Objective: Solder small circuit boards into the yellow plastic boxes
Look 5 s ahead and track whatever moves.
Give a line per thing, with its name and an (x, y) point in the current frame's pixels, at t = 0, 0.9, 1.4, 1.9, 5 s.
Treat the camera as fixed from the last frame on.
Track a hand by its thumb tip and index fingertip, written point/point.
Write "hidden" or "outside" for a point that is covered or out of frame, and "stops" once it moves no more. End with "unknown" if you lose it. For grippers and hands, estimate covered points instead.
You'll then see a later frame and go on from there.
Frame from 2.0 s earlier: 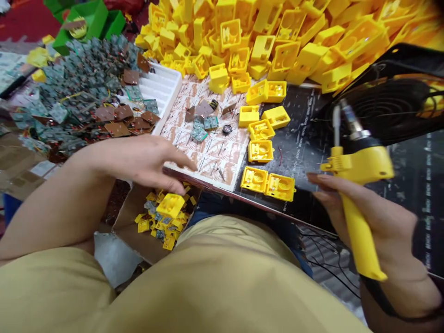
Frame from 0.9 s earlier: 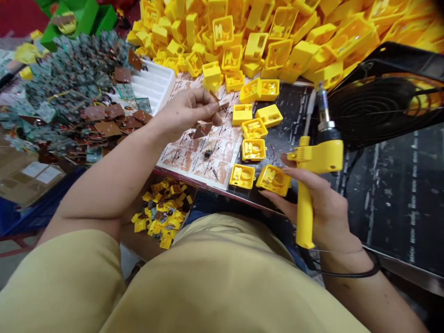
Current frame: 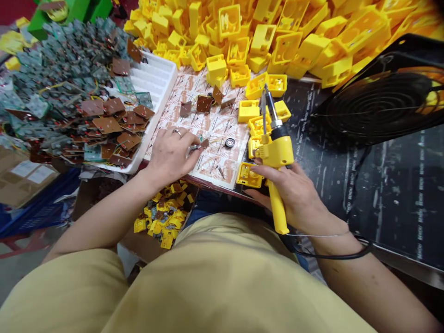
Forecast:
yellow soldering gun: (275, 159) (357, 184) hidden hidden (320, 214)
yellow plastic box: (249, 175) (249, 175) (249, 175) (257, 180) (254, 178)
small wired circuit board: (201, 145) (204, 139) (206, 136) (211, 134) (212, 135)
left hand: (201, 149)/(196, 143) (225, 165)/(223, 163) (235, 175)/(233, 180) (233, 179)/(229, 183) (236, 169)/(233, 173)
right hand: (248, 187)/(251, 171) (296, 193)/(314, 192) unknown

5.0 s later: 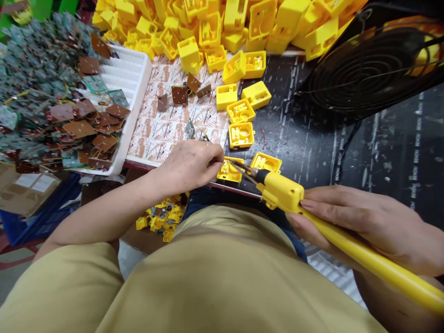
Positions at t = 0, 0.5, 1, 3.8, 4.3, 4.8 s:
yellow soldering gun: (295, 201) (319, 201) (328, 182) (317, 167) (322, 172) (303, 179)
yellow plastic box: (241, 135) (241, 135) (241, 135) (235, 144) stops
small wired circuit board: (189, 129) (191, 127) (190, 125) (201, 170) stops
left hand: (216, 161)/(216, 165) (216, 160)/(216, 166) (217, 151)/(213, 154) (221, 136)/(222, 135) (223, 135)/(226, 136) (217, 148)/(219, 150)
right hand: (292, 211)/(294, 212) (300, 214)/(310, 215) (299, 204)/(321, 159) (300, 174)/(334, 148) (309, 177)/(361, 138) (294, 193)/(299, 185)

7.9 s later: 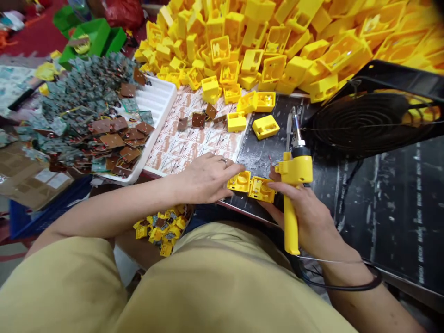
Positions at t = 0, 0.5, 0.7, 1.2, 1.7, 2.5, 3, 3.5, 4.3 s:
yellow soldering gun: (293, 178) (298, 172) (280, 159) (259, 161) (259, 162) (282, 197) (300, 226) (304, 222) (318, 223)
yellow plastic box: (262, 190) (258, 185) (256, 187) (248, 189) (253, 190) (264, 191) stops
small wired circuit board: (211, 111) (211, 50) hidden hidden hidden hidden hidden hidden hidden
small wired circuit board: (220, 119) (207, 95) (218, 100) stops
left hand: (230, 188)/(234, 171) (220, 63)/(212, 69) (176, 39)/(191, 41) (205, 185)/(210, 193) (210, 166)/(195, 166) (221, 175)/(222, 179) (226, 175)/(227, 177) (225, 173)/(226, 176) (225, 182)/(223, 184)
right hand: (264, 202)/(268, 183) (255, 200)/(267, 176) (244, 200)/(252, 170) (237, 196)/(237, 172) (237, 194)/(237, 174) unknown

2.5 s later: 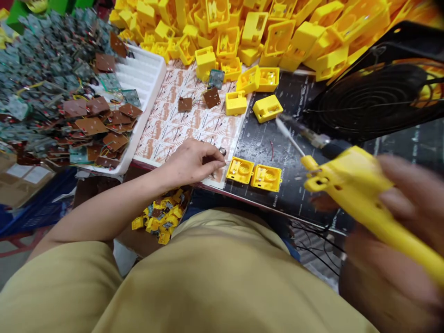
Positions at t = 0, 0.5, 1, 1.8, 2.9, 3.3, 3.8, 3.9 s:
yellow soldering gun: (288, 183) (307, 212) (311, 207) (326, 208) (341, 184) (346, 176) (295, 155) (305, 155)
yellow plastic box: (266, 178) (266, 178) (266, 178) (266, 178) (266, 178) (266, 178) (262, 170) (266, 170)
small wired circuit board: (212, 97) (212, 97) (212, 97) (212, 97) (212, 97) (212, 97) (186, 61) (186, 95)
small wired circuit board: (216, 79) (216, 79) (216, 79) (216, 79) (216, 79) (216, 79) (205, 95) (204, 103)
small wired circuit board: (185, 105) (185, 105) (185, 105) (185, 105) (185, 105) (181, 103) (175, 101) (172, 103)
left hand: (220, 163)/(222, 167) (225, 162)/(226, 164) (224, 160)/(225, 163) (225, 170)/(223, 172) (224, 169)/(222, 173) (213, 132)/(214, 122) (211, 33)/(184, 42) (220, 72)/(194, 77)

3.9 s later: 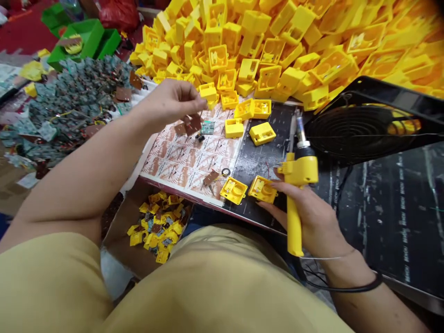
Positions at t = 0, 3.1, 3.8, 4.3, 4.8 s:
yellow soldering gun: (298, 178) (321, 241) (331, 237) (323, 236) (316, 235)
yellow plastic box: (264, 190) (252, 191) (249, 190) stops
small wired circuit board: (192, 123) (203, 145) stops
small wired circuit board: (207, 128) (227, 145) stops
left hand: (221, 109)/(200, 108) (237, 188)/(230, 190) (232, 180)/(230, 185) (236, 177)/(235, 180) (239, 178)/(235, 179)
right hand: (265, 201)/(269, 187) (314, 262)/(325, 261) (323, 249)/(330, 233) unknown

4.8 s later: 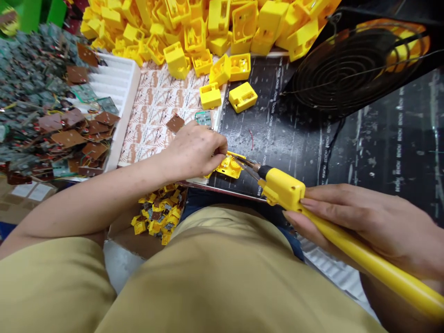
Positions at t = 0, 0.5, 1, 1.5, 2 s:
yellow soldering gun: (295, 197) (311, 194) (344, 180) (303, 119) (269, 68)
yellow plastic box: (230, 166) (232, 165) (231, 165) (202, 169) (197, 165)
yellow plastic box: (243, 97) (243, 97) (243, 97) (243, 97) (247, 117)
left hand: (218, 153)/(217, 156) (217, 152)/(217, 157) (226, 155)/(224, 149) (190, 177)/(203, 171) (203, 120)/(199, 115)
right hand: (294, 215)/(297, 213) (294, 215)/(296, 211) (320, 208)/(347, 166) unknown

